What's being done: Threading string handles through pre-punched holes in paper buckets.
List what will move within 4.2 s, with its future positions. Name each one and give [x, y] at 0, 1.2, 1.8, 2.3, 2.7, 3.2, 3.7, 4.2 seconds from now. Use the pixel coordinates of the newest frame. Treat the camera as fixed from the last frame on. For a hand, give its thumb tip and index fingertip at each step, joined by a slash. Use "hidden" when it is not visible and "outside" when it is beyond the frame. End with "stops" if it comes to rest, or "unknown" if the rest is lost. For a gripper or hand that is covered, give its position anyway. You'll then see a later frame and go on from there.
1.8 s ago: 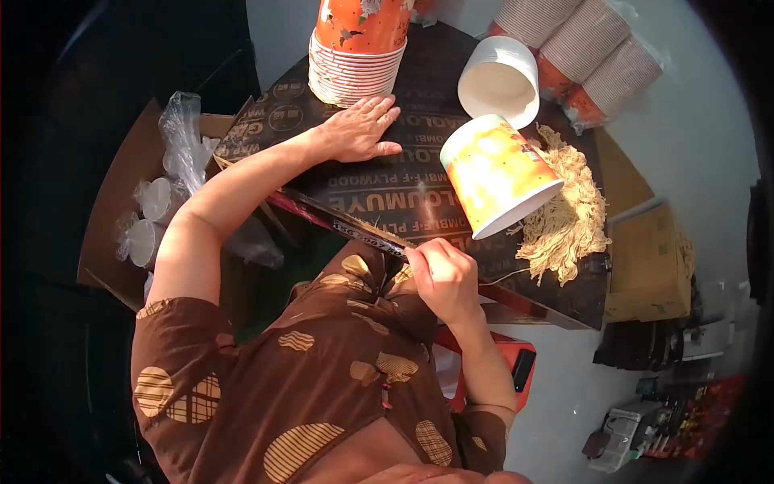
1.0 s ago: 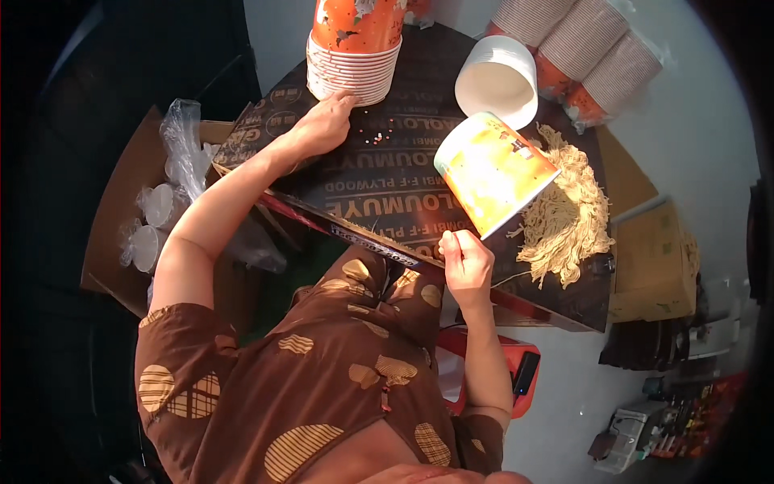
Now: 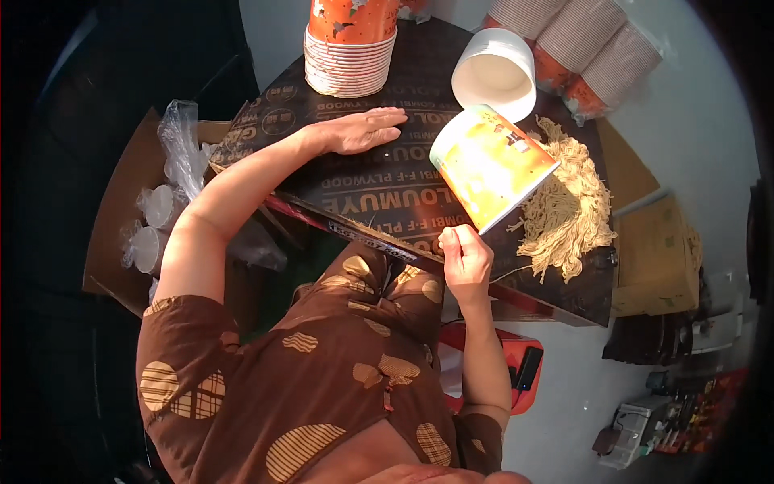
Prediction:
small paper punch scraps: [386, 152] hidden [366, 174] [366, 174] hidden hidden hidden hidden
left hand: [397, 136]/[403, 116] [376, 203]/[386, 159] [304, 229]/[321, 252] [339, 216]/[378, 242] [337, 208]/[374, 227] [337, 210]/[362, 213] [335, 210]/[358, 211] [337, 205]/[371, 218]
right hand: [447, 230]/[450, 240] [448, 226]/[448, 235] [413, 222]/[432, 181] [359, 199]/[393, 144] [326, 212]/[348, 156] [309, 244]/[329, 180] [303, 272]/[316, 208] [399, 249]/[397, 194]

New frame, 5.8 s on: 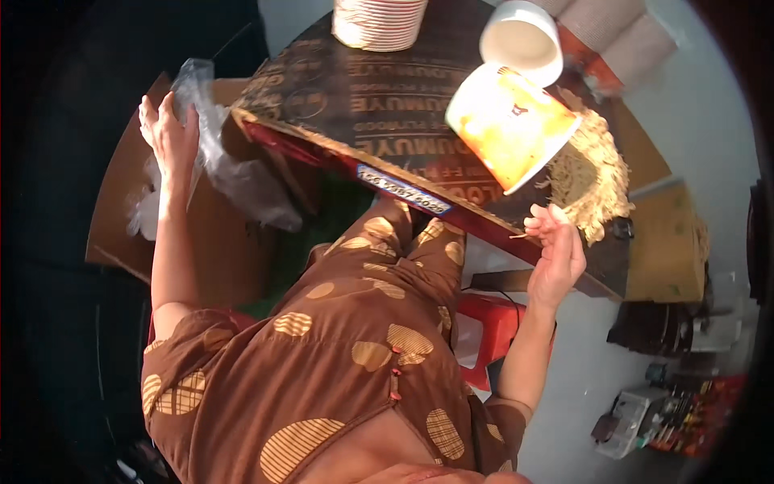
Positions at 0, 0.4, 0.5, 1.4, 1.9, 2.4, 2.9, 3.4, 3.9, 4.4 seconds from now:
beige string handle: [520, 236] [520, 236] [520, 236] [527, 234] [545, 246] [544, 244] [529, 239] [519, 222] [526, 224] [518, 210]
left hand: [189, 103]/[170, 88] [339, 93]/[344, 75] [392, 115]/[402, 99] [478, 172]/[484, 165] [464, 127]/[470, 114] [470, 134]/[487, 104] [508, 159]/[521, 147] [501, 159]/[519, 142] [513, 205]/[480, 235] [510, 180]/[482, 213]
right hand: [568, 228]/[552, 207] [562, 244]/[565, 237] [539, 248]/[547, 237] [527, 239]/[535, 237] [550, 236]/[551, 227] [544, 252]/[551, 238] [532, 245]/[539, 243] [523, 227]/[526, 226] [535, 228]/[528, 231] [513, 222]/[521, 221]

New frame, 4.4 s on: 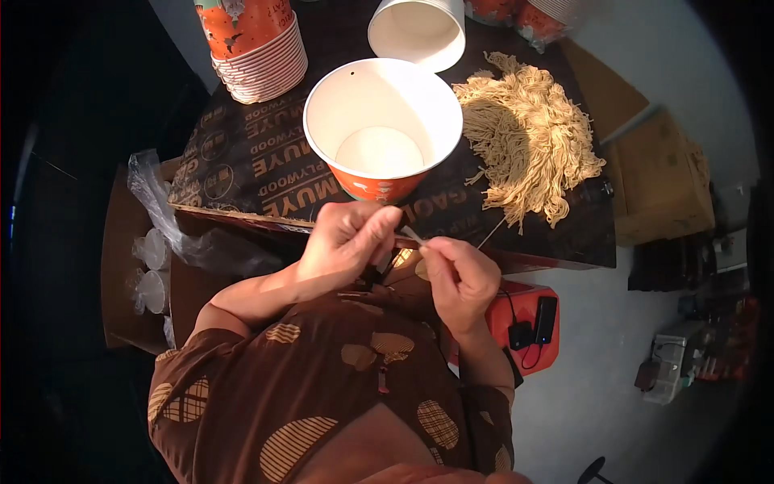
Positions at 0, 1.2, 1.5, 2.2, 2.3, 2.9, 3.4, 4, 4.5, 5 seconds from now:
orange Halloween paper bucket: [383, 129] [385, 121] [385, 124] [382, 138] [379, 140] [403, 145] [428, 146] stops
beige string handle: [417, 238] [420, 172] [428, 177] [422, 195] [423, 196] [431, 209] [445, 212] [448, 224] [446, 225] [422, 229]
left hand: [395, 210]/[381, 251] [382, 172]/[394, 151] [388, 215]/[414, 180] [403, 193]/[411, 181] [408, 196]/[411, 191] [424, 203]/[416, 204] [438, 210]/[434, 211] [441, 211]/[438, 215] [443, 215]/[442, 213] [439, 210]/[437, 212]
right hand: [425, 245]/[432, 243] [434, 182]/[436, 184] [439, 187]/[439, 192] [429, 196]/[434, 216] [430, 196]/[434, 216] [439, 229]/[439, 214] [447, 221]/[449, 216] [455, 225]/[458, 229] [438, 247]/[445, 237] [452, 226]/[458, 213]

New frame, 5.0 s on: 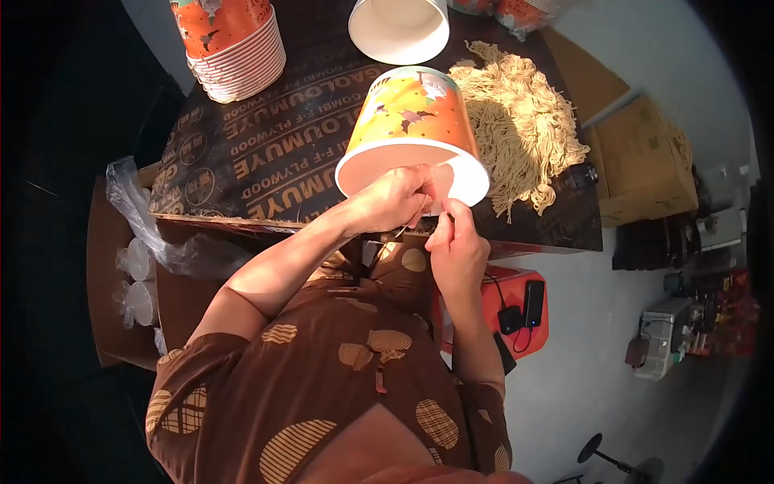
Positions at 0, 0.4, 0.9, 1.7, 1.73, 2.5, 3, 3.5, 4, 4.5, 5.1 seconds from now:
orange Halloween paper bucket: [412, 139] [413, 139] [410, 142] [411, 142] [412, 142] [406, 142] [404, 143] [405, 146] [398, 148] stops
beige string handle: [410, 221] [405, 226] [419, 228] [432, 205] [433, 204] [421, 218] [419, 217] [422, 223] stops
left hand: [426, 201]/[425, 204] [427, 202]/[426, 204] [429, 208]/[425, 210] [425, 208]/[429, 200] [425, 208]/[429, 199] [420, 208]/[424, 198] [413, 202]/[415, 199] [409, 194]/[410, 194] [410, 194]/[407, 197] [412, 196]/[410, 200] [423, 193]/[421, 194]
right hand: [440, 217]/[445, 204] [435, 208]/[441, 199] [431, 220]/[440, 215] [443, 210]/[445, 198] [443, 210]/[444, 198] [434, 213]/[435, 197] [430, 221]/[435, 215] [430, 239]/[433, 238] [420, 240]/[419, 244] stops

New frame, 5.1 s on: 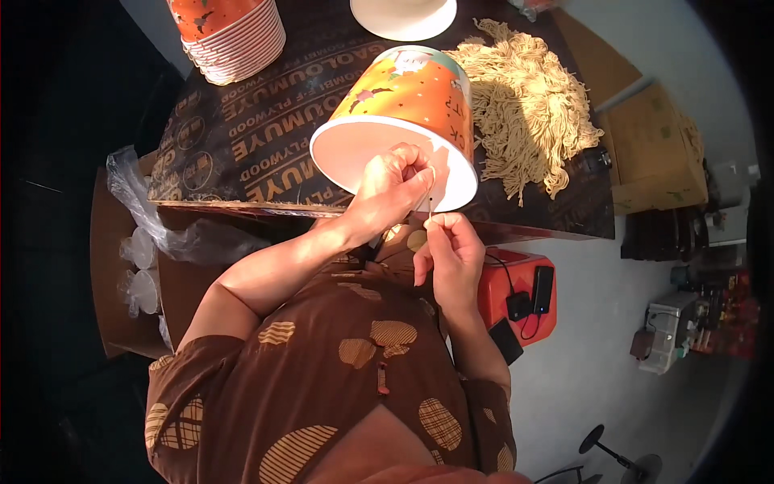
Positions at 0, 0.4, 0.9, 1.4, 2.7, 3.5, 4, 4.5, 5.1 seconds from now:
orange Halloween paper bucket: [399, 127] [404, 129] [411, 129] [427, 129] [418, 128] stops
left hand: [431, 174]/[429, 174] [430, 174]/[429, 177] [426, 168]/[422, 176] [425, 176]/[413, 191] [437, 180]/[422, 199] stops
right hand: [430, 225]/[427, 232] [424, 226]/[421, 233] [432, 230]/[434, 231] [437, 228]/[436, 218] [429, 221]/[438, 219] [449, 232]/[448, 219] [446, 229]/[447, 221] [438, 227]/[445, 216] [435, 220]/[440, 215]

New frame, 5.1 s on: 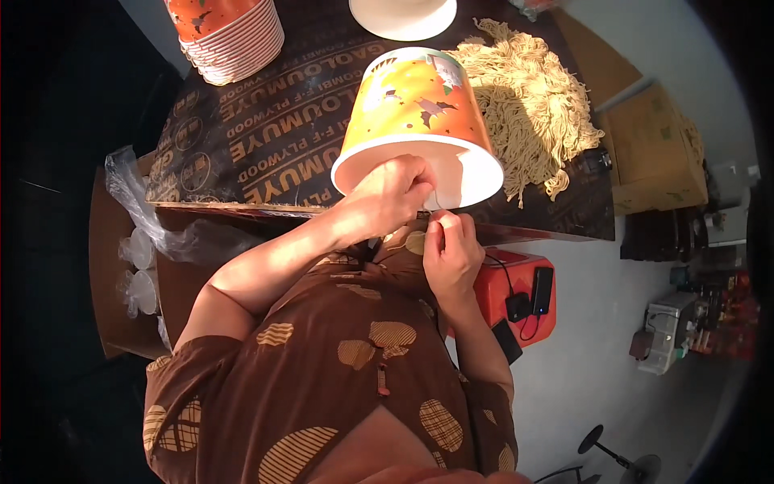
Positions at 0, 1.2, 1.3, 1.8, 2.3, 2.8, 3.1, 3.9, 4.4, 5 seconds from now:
orange Halloween paper bucket: [416, 128] [423, 132] [423, 132] [423, 132] [423, 133] [424, 134] [425, 135] [421, 134] [424, 134] [430, 135]
beige string handle: [435, 206] [434, 206] [434, 206] [430, 212] [428, 214] [428, 210] [425, 210] stops
left hand: [428, 189]/[423, 196] [418, 207]/[416, 202] [417, 207]/[417, 201] [414, 205]/[415, 200] [415, 208]/[417, 199] [415, 212]/[416, 203] [417, 211]/[415, 204] [414, 204]/[414, 202] [406, 205]/[412, 198] [409, 209]/[414, 204]

